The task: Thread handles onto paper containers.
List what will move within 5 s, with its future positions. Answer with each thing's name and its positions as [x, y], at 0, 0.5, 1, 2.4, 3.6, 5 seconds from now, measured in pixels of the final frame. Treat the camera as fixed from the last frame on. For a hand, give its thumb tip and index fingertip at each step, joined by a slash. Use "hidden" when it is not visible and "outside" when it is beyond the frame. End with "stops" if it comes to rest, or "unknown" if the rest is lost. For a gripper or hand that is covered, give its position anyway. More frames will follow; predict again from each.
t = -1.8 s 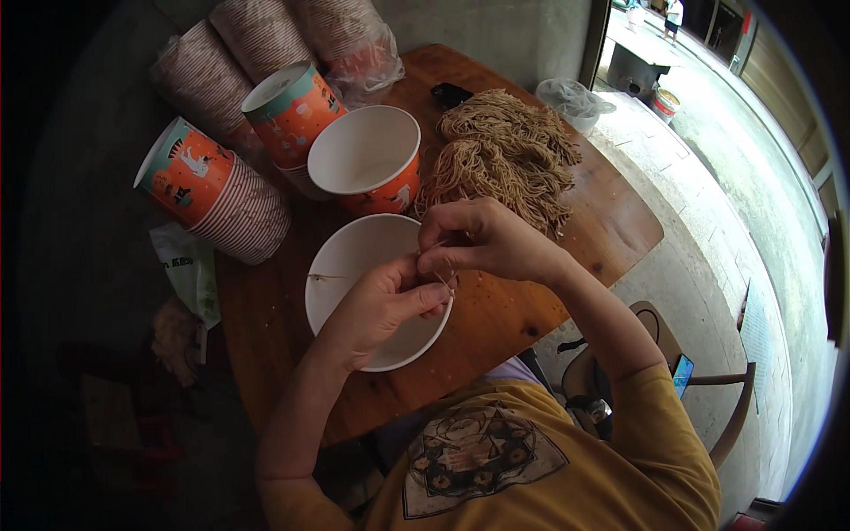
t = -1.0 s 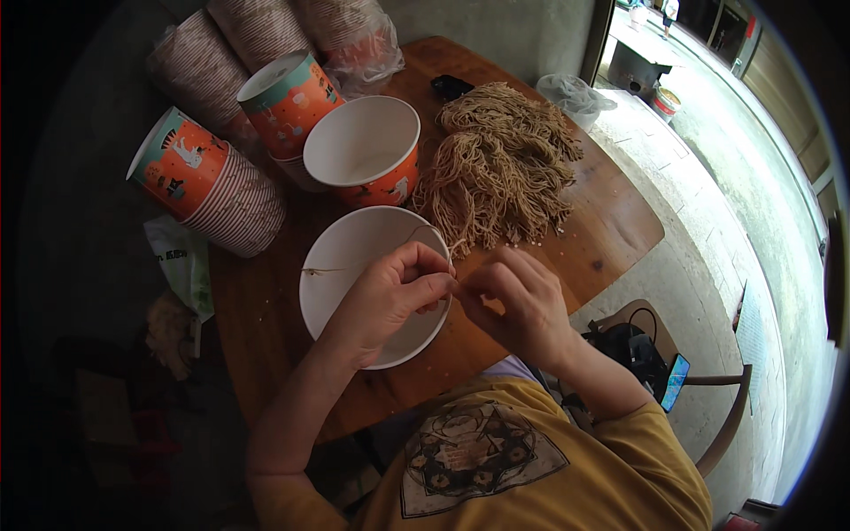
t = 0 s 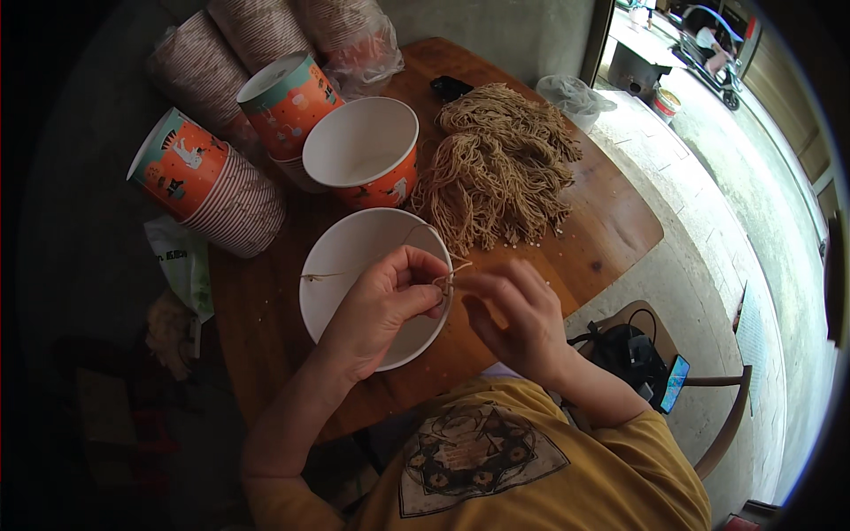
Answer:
piece of brown twine: [412, 242] [369, 272] [367, 279] [370, 282] [359, 282] [365, 278]
left hand: [437, 286]/[443, 270] [441, 295]/[440, 267] [440, 299]/[441, 272] [434, 312]/[437, 288] [431, 299]/[425, 286] [439, 300]/[430, 284]
right hand: [471, 306]/[463, 274] [466, 291]/[468, 275] [456, 301]/[460, 284] [457, 306]/[464, 296] [453, 314]/[458, 300] [456, 306]/[463, 300]

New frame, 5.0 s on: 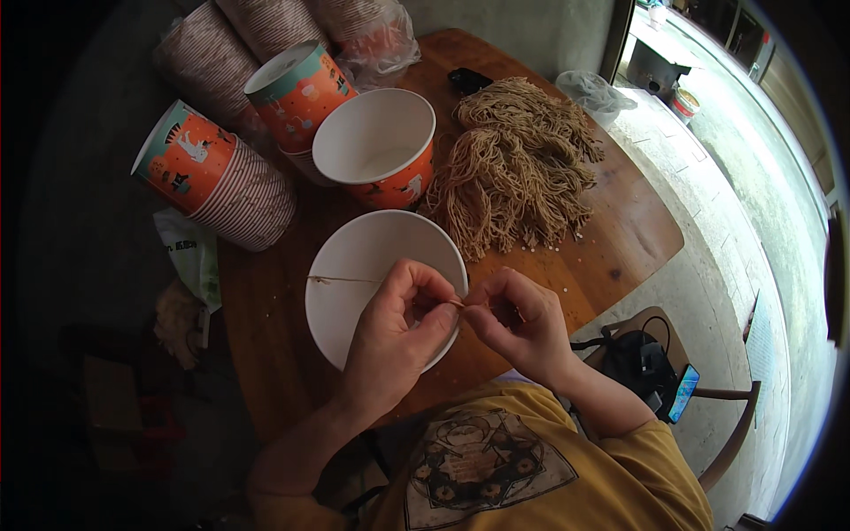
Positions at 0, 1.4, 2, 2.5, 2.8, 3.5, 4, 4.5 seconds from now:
piece of brown twine: [376, 281] [373, 282] [358, 278] [413, 245] [422, 246] [432, 243] [431, 245] [369, 280]
left hand: [453, 307]/[445, 291] [439, 284]/[444, 291] [462, 293]/[465, 284] [462, 286]/[467, 290] [469, 279]/[473, 285] [469, 278]/[477, 279] [468, 289]/[473, 283] [466, 303]/[464, 281]
right hand: [470, 313]/[478, 307] [478, 306]/[484, 296] [436, 279]/[434, 267] [479, 246]/[483, 228] [490, 304]/[504, 289] [480, 312]/[490, 299] [498, 308]/[485, 283] [492, 290]/[496, 280]

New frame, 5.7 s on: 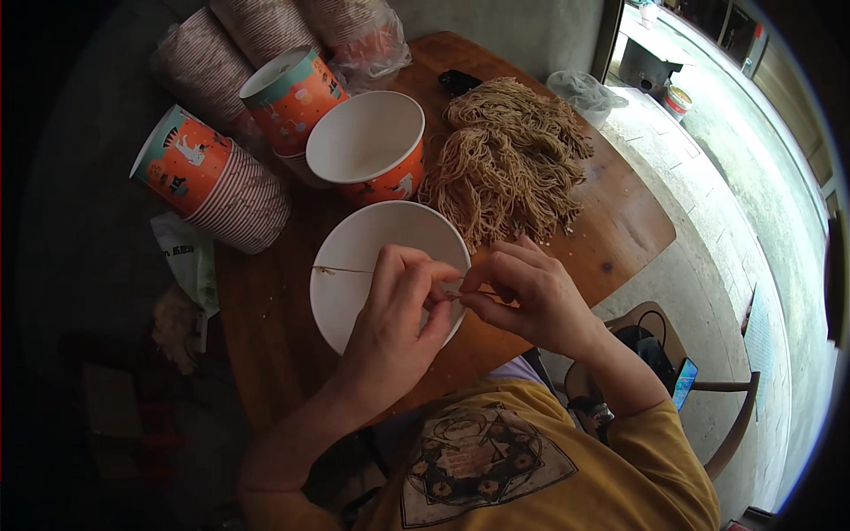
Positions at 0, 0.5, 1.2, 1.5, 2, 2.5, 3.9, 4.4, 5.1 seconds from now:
piece of brown twine: [371, 272] [374, 273] [381, 273] [374, 266] [386, 268] [389, 273] [392, 273] [380, 271] [383, 272]
left hand: [442, 304]/[451, 277] [440, 302]/[447, 291] [458, 296]/[451, 276] [448, 298]/[444, 266] [455, 310]/[455, 282] [446, 298]/[451, 296] [459, 306]/[451, 292] [457, 297]/[450, 246] [462, 305]/[458, 271]

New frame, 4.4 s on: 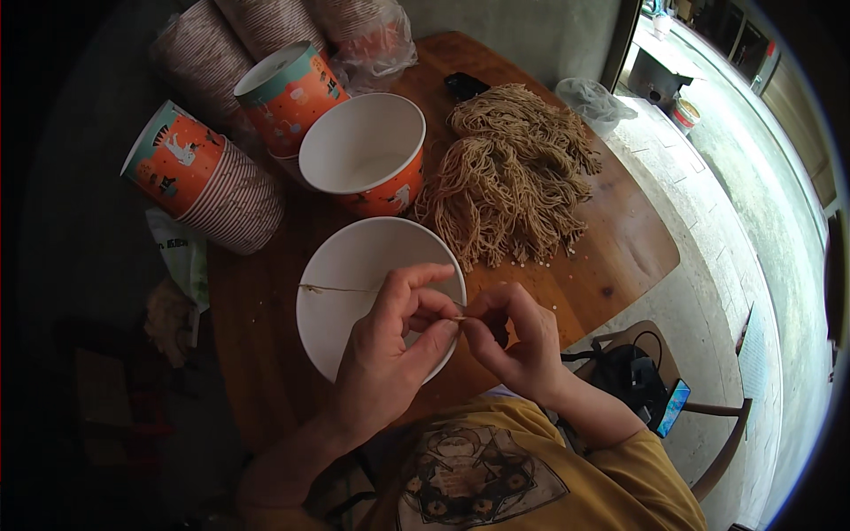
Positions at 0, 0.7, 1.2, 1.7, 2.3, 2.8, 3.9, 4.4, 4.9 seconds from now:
left hand: [450, 324]/[446, 269] [455, 332]/[453, 296] [446, 320]/[456, 297] [438, 320]/[451, 311] [452, 325]/[448, 313] [453, 326]/[461, 293] [451, 326]/[457, 313] [460, 319]/[457, 294] [463, 318]/[456, 281]

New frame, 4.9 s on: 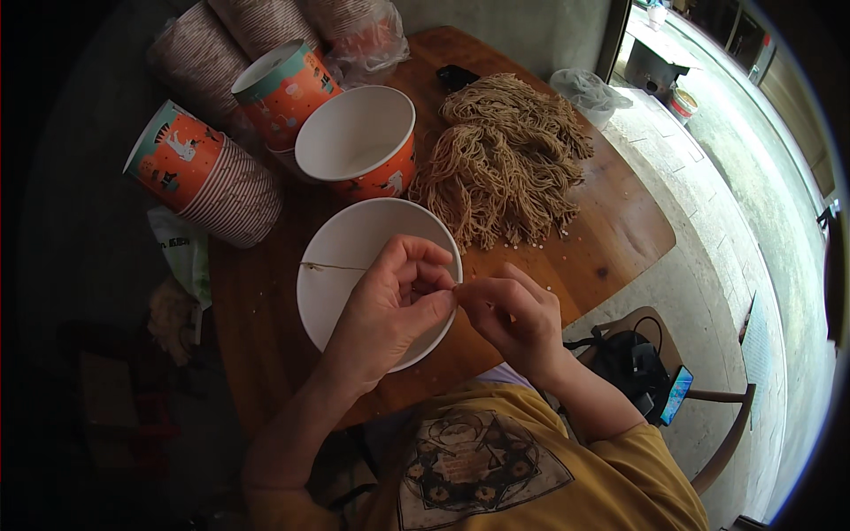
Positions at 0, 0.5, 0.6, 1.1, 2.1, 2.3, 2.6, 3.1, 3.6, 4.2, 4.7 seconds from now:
piece of brown twine: [364, 269] [377, 268] [378, 267] [383, 267] stops
left hand: [453, 294]/[447, 259] [453, 300]/[454, 263] [450, 297]/[450, 265] [454, 298]/[454, 290] [453, 295]/[448, 285] [452, 294]/[447, 287] [449, 294]/[445, 289] [453, 293]/[449, 285] [455, 298]/[450, 283] [447, 296]/[445, 287] [447, 301]/[443, 288]
right hand: [468, 302]/[469, 287] [466, 294]/[467, 286] [467, 292]/[466, 285] [473, 289]/[468, 279] [476, 283]/[471, 275] [478, 282]/[471, 276] [484, 278]/[478, 273] [483, 289]/[480, 270] [466, 304]/[479, 279] [473, 298]/[472, 286] [477, 297]/[477, 288]

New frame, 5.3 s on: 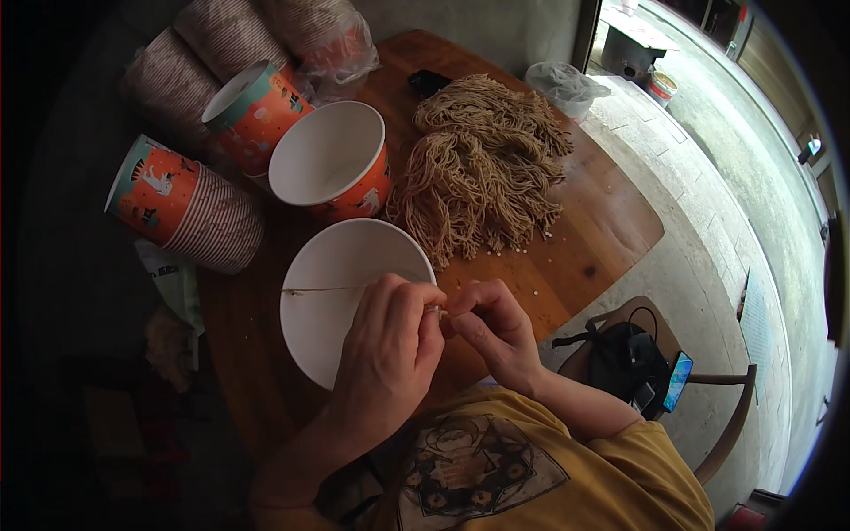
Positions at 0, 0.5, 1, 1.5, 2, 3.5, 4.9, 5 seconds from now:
orange and teal paper bucket with white inside: [353, 299] [353, 299] [353, 299] [353, 299] [353, 299] [124, 157] [80, 254] [80, 254]
left hand: [430, 319]/[433, 301] [432, 312]/[435, 297] [424, 300]/[425, 298] [424, 295]/[427, 297] [429, 295]/[429, 292] [80, 185]/[96, 159] outside outside
right hand: [462, 321]/[458, 310] [464, 316]/[464, 306] [461, 320]/[459, 309] [468, 306]/[461, 300] [444, 310]/[451, 298] [112, 142]/[133, 82] [377, 214]/[352, 179] [374, 211]/[356, 184]

